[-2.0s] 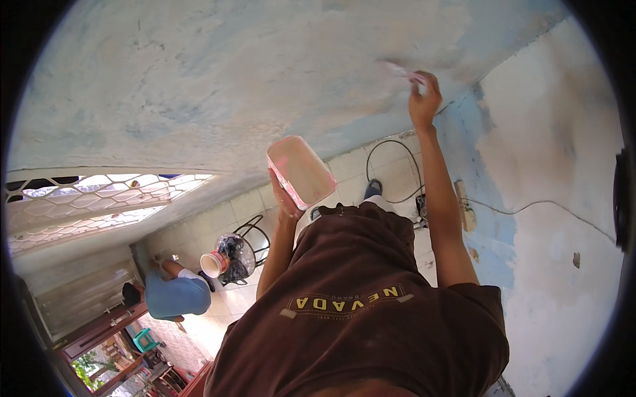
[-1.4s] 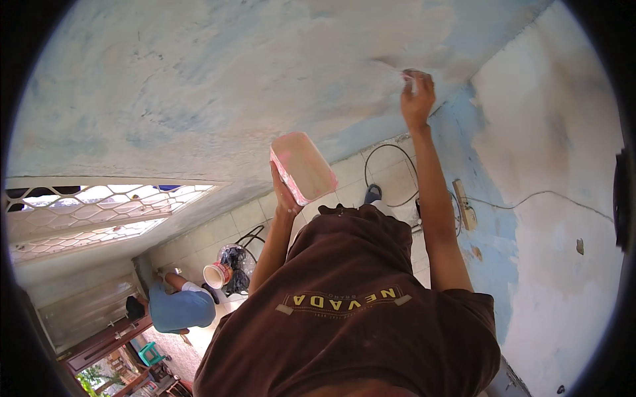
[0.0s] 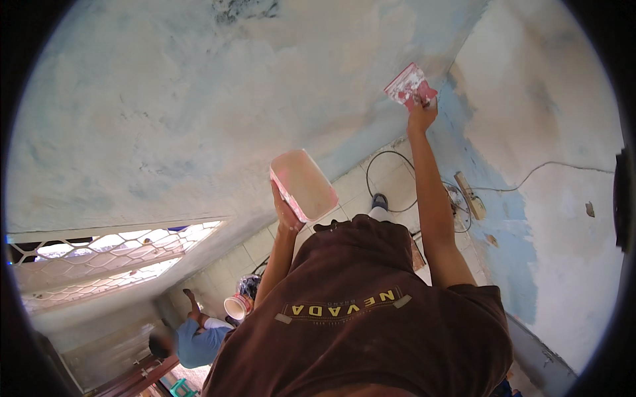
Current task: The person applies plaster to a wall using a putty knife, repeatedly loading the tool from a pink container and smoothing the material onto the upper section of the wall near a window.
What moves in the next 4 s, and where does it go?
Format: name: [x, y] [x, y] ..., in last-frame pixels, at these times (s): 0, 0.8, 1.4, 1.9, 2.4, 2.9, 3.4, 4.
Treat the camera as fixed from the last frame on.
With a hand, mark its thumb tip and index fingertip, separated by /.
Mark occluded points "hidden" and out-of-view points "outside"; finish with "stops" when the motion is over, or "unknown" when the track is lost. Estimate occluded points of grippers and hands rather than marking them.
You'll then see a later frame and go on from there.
pink plastic container: [304, 186] [330, 167] [338, 165] [337, 178] [331, 177] [344, 166] [334, 174] [323, 189]
red putty knife: [409, 87] [339, 160] [378, 161] [413, 136] [376, 114] [419, 66] [345, 123] [348, 130]
left hand: [271, 182]/[293, 167] [300, 162]/[331, 143] [309, 160]/[338, 143] [310, 172]/[333, 162] [309, 171]/[331, 162] [325, 159]/[342, 151] [314, 169]/[335, 160] [301, 185]/[323, 175]
right hand: [414, 93]/[418, 87] [350, 170]/[351, 148] [387, 156]/[391, 147] [417, 141]/[417, 137] [377, 118]/[376, 115] [432, 66]/[424, 67] [352, 127]/[352, 113] [349, 137]/[348, 124]

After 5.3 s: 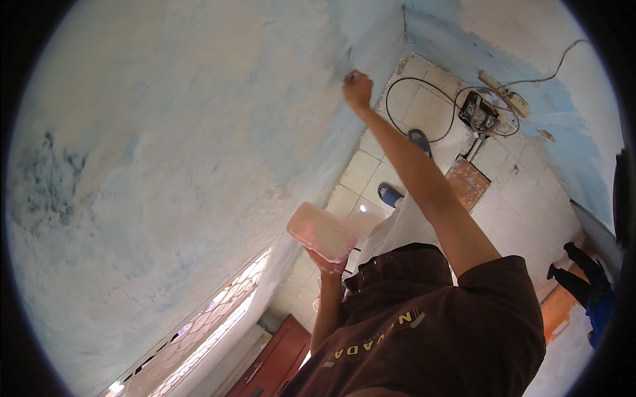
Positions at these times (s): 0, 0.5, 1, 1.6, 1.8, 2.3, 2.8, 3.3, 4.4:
pink plastic container: [322, 232] [324, 229] [328, 231] [330, 232] [333, 230] [330, 232] [329, 224] [320, 218] [307, 225]
red putty knife: [350, 73] [373, 74] [357, 110] [360, 107] [357, 70] [368, 81] [336, 147] [348, 220] [307, 239]
left hand: [307, 236]/[320, 220] [309, 236]/[325, 217] [312, 237]/[328, 218] [314, 239]/[332, 219] [317, 235]/[333, 218] [315, 239]/[331, 220] [300, 231]/[316, 209] [285, 227]/[301, 195] [284, 240]/[293, 205]
right hand: [347, 73]/[347, 73] [374, 78]/[372, 65] [356, 117]/[353, 104] [361, 111]/[358, 101] [356, 67]/[353, 69] [366, 81]/[367, 68] [348, 154]/[344, 136] [360, 210]/[353, 182] [312, 235]/[298, 217]

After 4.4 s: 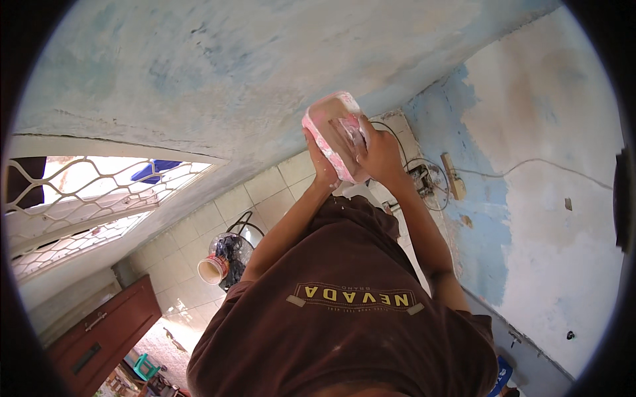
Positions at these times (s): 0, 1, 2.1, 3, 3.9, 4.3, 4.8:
pink plastic container: [331, 134] [331, 155] [343, 154] [349, 153] [316, 155] [303, 164] [293, 167]
red putty knife: [349, 136] [403, 113] [360, 97] [405, 87] [363, 93] [376, 110] [355, 120]
left hand: [301, 131]/[329, 114] [305, 143]/[326, 135] [324, 146]/[338, 139] [330, 145]/[344, 138] [297, 144]/[314, 142] [293, 154]/[301, 151] [275, 157]/[294, 153]
right hand: [360, 133]/[361, 114] [403, 116]/[401, 112] [369, 101]/[371, 90] [399, 85]/[402, 81] [358, 98]/[365, 89] [376, 108]/[371, 110] [358, 118]/[351, 117]

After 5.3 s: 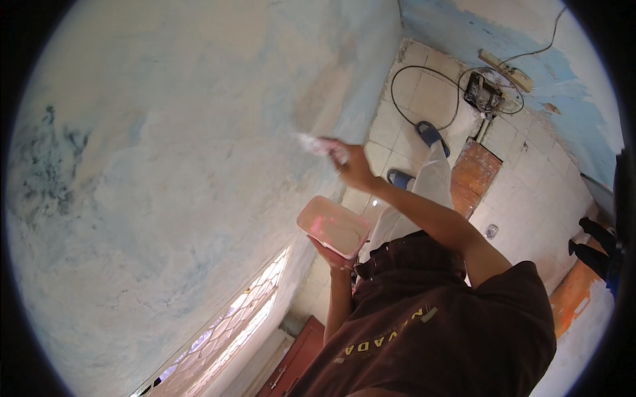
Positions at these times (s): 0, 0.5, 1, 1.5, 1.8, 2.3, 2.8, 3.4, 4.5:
pink plastic container: [333, 227] [335, 226] [341, 218] [351, 177] [372, 125] [385, 104] [373, 134] [343, 208] hidden
red putty knife: [318, 146] [332, 92] outside [361, 100] [401, 98] [395, 83] [406, 71] [335, 68] [368, 76]
left hand: [312, 231]/[329, 213] [317, 230]/[331, 214] [315, 223]/[332, 204] [316, 192]/[330, 162] [331, 142]/[345, 102] [348, 123]/[360, 78] [335, 158]/[352, 120] [316, 230]/[323, 199] unknown
right hand: [333, 142]/[328, 129] [332, 105]/[328, 84] outside [376, 95]/[378, 86] [411, 84]/[419, 75] [411, 82]/[406, 68] [418, 59]/[405, 52] [338, 56]/[334, 60] [363, 63]/[359, 68]

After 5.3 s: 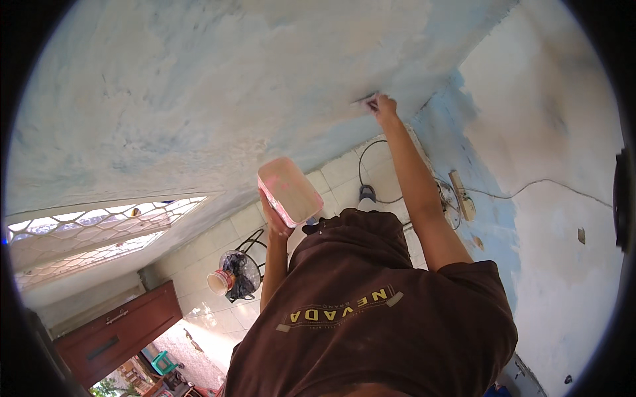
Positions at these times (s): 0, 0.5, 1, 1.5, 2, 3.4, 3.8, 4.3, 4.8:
pink plastic container: [290, 192] [301, 191] [297, 199] [284, 210] [286, 192] [298, 167] [318, 156] [336, 159] [335, 155]
red putty knife: [367, 102] [380, 119] [316, 127] [308, 124] [357, 97] [336, 152] [328, 142] [346, 143] [349, 151]
left hand: [261, 190]/[282, 175] [272, 191]/[293, 175] [270, 200]/[291, 184] [261, 210]/[281, 195] [259, 191]/[283, 177] [267, 164]/[292, 145] [290, 154]/[313, 133] [308, 154]/[335, 134] [307, 155]/[332, 134]
right hand: [379, 94]/[375, 95] [380, 116]/[379, 116] [322, 136]/[321, 137] [303, 127]/[304, 129] [369, 91]/[365, 93] [343, 149]/[348, 134] [340, 152]/[337, 123] [350, 153]/[348, 128] [357, 158]/[358, 141]

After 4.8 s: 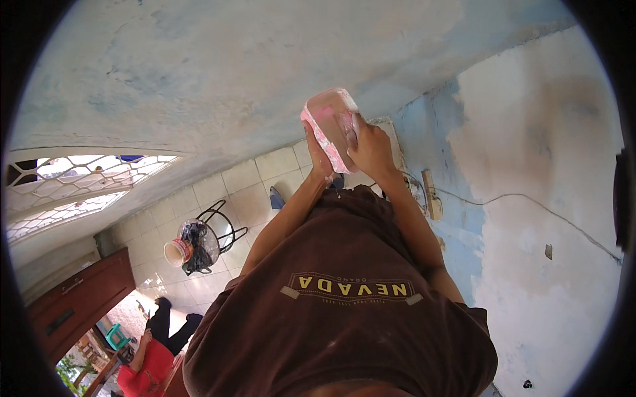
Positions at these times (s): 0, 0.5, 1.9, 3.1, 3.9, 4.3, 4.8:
pink plastic container: [331, 128] [337, 130] [276, 152] [278, 147] [258, 158] [245, 158] [229, 156]
red putty knife: [347, 126] [383, 126] [373, 100] [349, 76] [321, 80] [350, 102] [285, 111]
left hand: [302, 122]/[332, 106] [303, 123]/[335, 108] [244, 156]/[267, 134] [249, 157]/[269, 130] [227, 170]/[249, 141] [214, 165]/[237, 140] [198, 161]/[219, 140]
right hand: [354, 135]/[358, 118] [384, 136]/[391, 128] [381, 96]/[374, 93] [361, 73]/[355, 73] [334, 73]/[326, 73] [347, 102]/[350, 97] [287, 121]/[292, 110]

